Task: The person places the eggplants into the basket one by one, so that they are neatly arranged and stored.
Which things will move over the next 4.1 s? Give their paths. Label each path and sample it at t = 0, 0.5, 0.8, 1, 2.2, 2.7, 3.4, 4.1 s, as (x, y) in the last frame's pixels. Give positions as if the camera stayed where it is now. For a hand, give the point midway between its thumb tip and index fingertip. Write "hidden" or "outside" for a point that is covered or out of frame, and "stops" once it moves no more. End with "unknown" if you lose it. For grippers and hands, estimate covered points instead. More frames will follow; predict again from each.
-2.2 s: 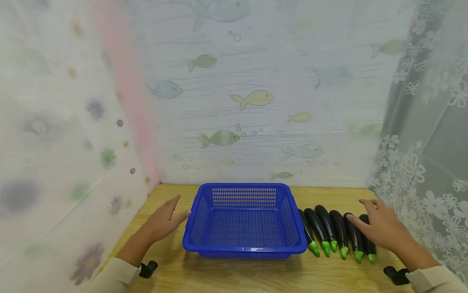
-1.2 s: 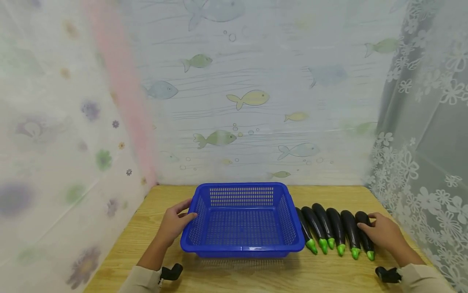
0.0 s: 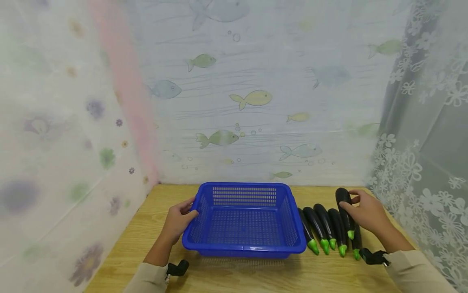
dark purple eggplant with green stem: (346, 212) (317, 203) (301, 202) (288, 199) (246, 211) (232, 217) (220, 224) (217, 226)
right hand: (342, 197) (313, 189) (297, 187) (285, 185) (244, 201) (229, 208) (219, 215) (215, 216)

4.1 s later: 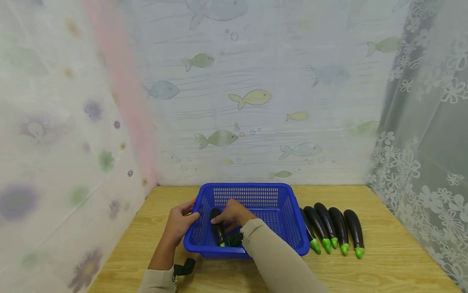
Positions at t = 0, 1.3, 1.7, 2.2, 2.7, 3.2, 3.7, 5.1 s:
right hand: (215, 217) (223, 205) (233, 200) (243, 195) (267, 191) (297, 192) (328, 199) (350, 216)

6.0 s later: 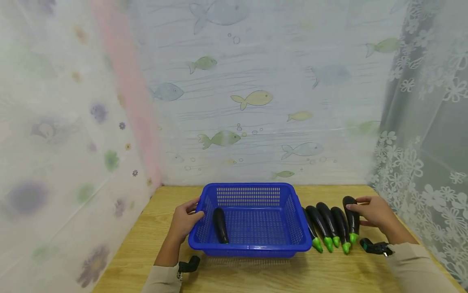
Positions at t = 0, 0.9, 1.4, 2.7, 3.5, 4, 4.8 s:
dark purple eggplant with green stem: (352, 218) (331, 204) (320, 201) (283, 203) (263, 208) (253, 211) (241, 218)
right hand: (349, 201) (328, 189) (317, 185) (279, 189) (260, 193) (251, 197) (238, 206)

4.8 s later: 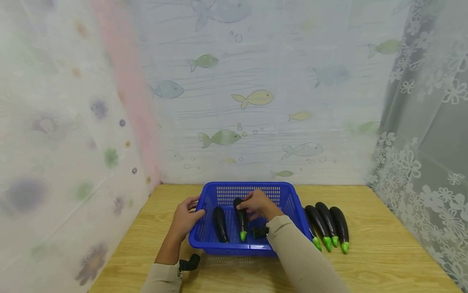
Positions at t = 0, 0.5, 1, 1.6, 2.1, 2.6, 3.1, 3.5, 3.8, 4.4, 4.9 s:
dark purple eggplant with green stem: (241, 217) (238, 222) (230, 224) stops
right hand: (238, 204) (234, 210) (229, 212) (227, 212) (228, 210) (228, 203) (232, 195) (241, 190) (248, 191) (270, 189) (289, 188)

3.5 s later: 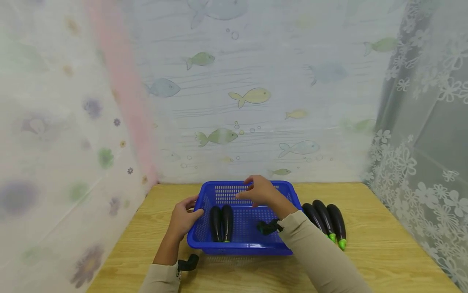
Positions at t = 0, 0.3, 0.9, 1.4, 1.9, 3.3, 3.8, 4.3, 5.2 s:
dark purple eggplant with green stem: (338, 225) (338, 225) (338, 225) (338, 225) (338, 225) (338, 225) (342, 226) (342, 223) (338, 208)
right hand: (238, 189) (246, 190) (268, 187) (287, 186) (308, 189) (336, 209) (333, 211) (335, 207) (331, 192)

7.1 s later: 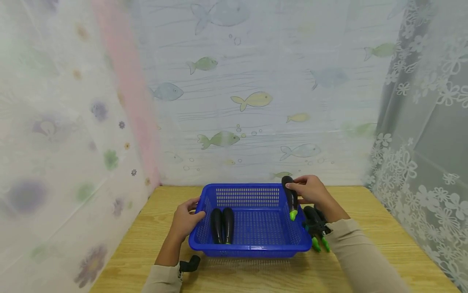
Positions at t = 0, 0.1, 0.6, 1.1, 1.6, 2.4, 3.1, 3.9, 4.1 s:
dark purple eggplant with green stem: (290, 196) (287, 197) (276, 201) (266, 208) (258, 213) (246, 223) (241, 223) stops
right hand: (287, 183) (284, 184) (272, 189) (263, 194) (256, 201) (243, 210) (239, 211) stops

